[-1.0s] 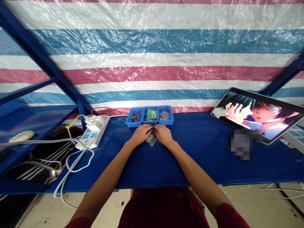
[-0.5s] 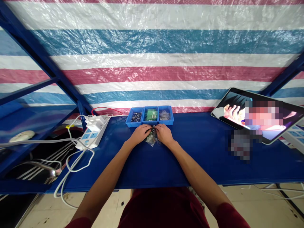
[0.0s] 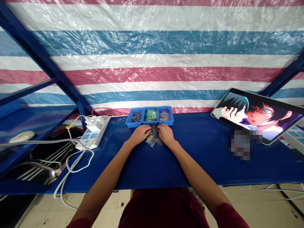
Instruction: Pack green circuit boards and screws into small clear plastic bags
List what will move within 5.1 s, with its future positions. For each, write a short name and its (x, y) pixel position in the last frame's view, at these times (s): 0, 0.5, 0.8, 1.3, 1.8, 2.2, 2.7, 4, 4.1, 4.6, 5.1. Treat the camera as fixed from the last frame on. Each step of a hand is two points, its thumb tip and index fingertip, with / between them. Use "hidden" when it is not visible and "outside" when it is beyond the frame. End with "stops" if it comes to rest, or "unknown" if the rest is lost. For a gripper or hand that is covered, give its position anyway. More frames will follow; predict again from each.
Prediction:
small clear plastic bag: hidden hidden hidden hidden hidden hidden (158, 132) (153, 127) stops
right hand: (159, 129)/(157, 129) (161, 130)/(161, 129) (160, 131)/(163, 129) (160, 130)/(160, 128) (161, 130)/(160, 128) (160, 130)/(161, 129) (162, 129)/(161, 128) (155, 125)/(155, 126) stops

